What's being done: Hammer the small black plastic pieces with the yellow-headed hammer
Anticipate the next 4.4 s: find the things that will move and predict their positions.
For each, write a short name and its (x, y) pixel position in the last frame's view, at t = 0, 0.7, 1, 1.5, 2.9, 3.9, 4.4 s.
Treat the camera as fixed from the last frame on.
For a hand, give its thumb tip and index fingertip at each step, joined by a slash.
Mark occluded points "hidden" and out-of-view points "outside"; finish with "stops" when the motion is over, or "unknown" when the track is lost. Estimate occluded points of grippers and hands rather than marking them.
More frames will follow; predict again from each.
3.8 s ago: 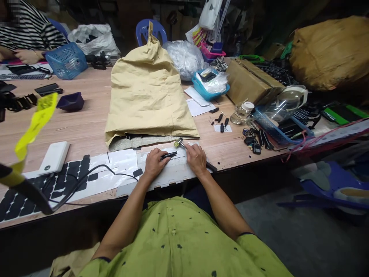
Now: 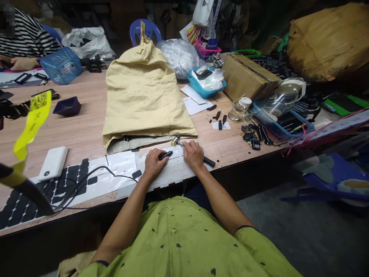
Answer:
yellow-headed hammer: (183, 146) (180, 156) (176, 159) (187, 148) stops
small black plastic piece: hidden hidden hidden hidden hidden (160, 149) (168, 156)
left hand: (166, 157)/(166, 154) (167, 157)/(168, 154) (167, 157)/(168, 155) (168, 156)/(169, 154) (150, 136)/(152, 135) (161, 151)/(161, 148) (168, 158)/(168, 155)
right hand: (185, 147)/(182, 144) (183, 158)/(176, 153) (179, 161)/(172, 156) (188, 149)/(184, 145) (185, 149)/(182, 146) stops

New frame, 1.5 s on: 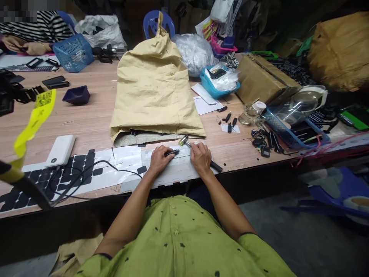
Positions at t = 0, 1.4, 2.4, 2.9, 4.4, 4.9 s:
small black plastic piece: hidden hidden (164, 145) (172, 154) (173, 153) hidden
left hand: (172, 154)/(173, 152) (155, 132)/(156, 131) (165, 148)/(165, 145) (171, 156)/(172, 153) (170, 151)/(172, 153) (181, 193)/(183, 190)

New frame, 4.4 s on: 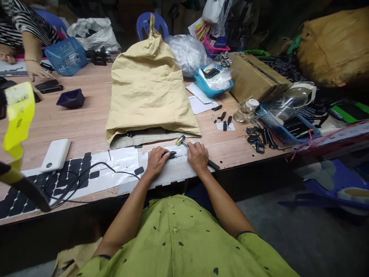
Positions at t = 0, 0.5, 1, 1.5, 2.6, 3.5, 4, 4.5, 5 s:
yellow-headed hammer: (188, 145) (187, 147) (186, 147) (186, 147) (180, 154) (187, 146) stops
small black plastic piece: hidden hidden hidden (165, 145) (168, 152) (168, 153) (174, 181) hidden hidden
left hand: (168, 152)/(170, 153) (179, 193)/(182, 189) (166, 133)/(164, 132) (163, 147)/(162, 146) (168, 155)/(169, 153) (167, 154)/(169, 153) (174, 183)/(175, 179) (159, 152)/(159, 151) (132, 133)/(129, 133)
right hand: (189, 148)/(186, 144) (188, 148)/(185, 144) (187, 148)/(185, 145) (187, 148)/(184, 145) (182, 157)/(176, 151) (188, 148)/(185, 144) stops

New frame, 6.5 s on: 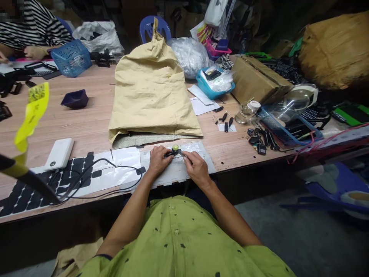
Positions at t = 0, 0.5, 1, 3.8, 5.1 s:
yellow-headed hammer: (184, 155) (191, 146) (189, 146) (188, 148) (190, 152)
small black plastic piece: (171, 153) (174, 154) (174, 160) hidden hidden
left hand: (171, 155)/(172, 152) (172, 156)/(172, 153) (172, 163)/(173, 161) (167, 133)/(166, 134) (171, 156)/(171, 154)
right hand: (185, 158)/(179, 153) (192, 148)/(187, 143) (190, 148)/(187, 144) (191, 149)/(186, 145) (192, 154)/(186, 148)

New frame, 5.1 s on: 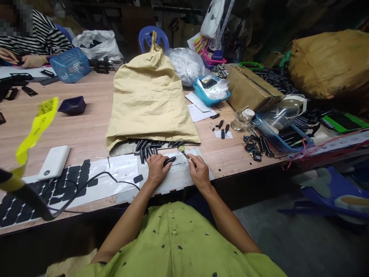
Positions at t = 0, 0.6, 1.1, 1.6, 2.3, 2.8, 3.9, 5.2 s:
yellow-headed hammer: (189, 158) (184, 164) (187, 156) (189, 156) (187, 155) (188, 154) (180, 165) (187, 154)
small black plastic piece: (170, 160) (169, 161) (171, 160) (175, 174) hidden hidden hidden hidden
small black plastic piece: hidden hidden hidden hidden (154, 155) (168, 161) (168, 161) hidden
left hand: (169, 162)/(169, 160) (169, 162)/(170, 160) (170, 162)/(170, 160) (174, 175)/(174, 172) (158, 155)/(155, 156) (167, 163)/(166, 161) (170, 163)/(169, 161) (159, 161)/(159, 160)
right hand: (190, 160)/(184, 154) (186, 165)/(179, 161) (189, 159)/(183, 154) (190, 157)/(186, 153) (189, 158)/(185, 153) (188, 157)/(185, 152) (182, 166)/(176, 162) (188, 157)/(185, 152)

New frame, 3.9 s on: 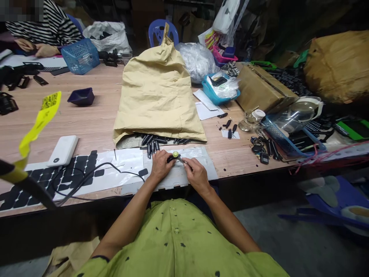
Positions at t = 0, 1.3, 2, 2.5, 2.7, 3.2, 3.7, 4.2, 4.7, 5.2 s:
yellow-headed hammer: (183, 162) (190, 152) (190, 151) (190, 158) (189, 159) (182, 161) (192, 153) (190, 153) stops
small black plastic piece: hidden hidden hidden hidden hidden hidden hidden (150, 149) (151, 146) (157, 152)
left hand: (173, 159)/(173, 157) (163, 157)/(163, 156) (167, 161)/(167, 160) (171, 159)/(170, 157) (170, 159)/(170, 157) (171, 160)/(172, 157) (172, 161)/(172, 159) (179, 194)/(181, 193) (155, 151)/(155, 149) (158, 153)/(160, 152)
right hand: (185, 163)/(180, 158) (191, 154)/(188, 150) (191, 153)/(187, 149) (192, 160)/(185, 154) (190, 161)/(183, 156) (184, 163)/(178, 158) (193, 155)/(190, 150) stops

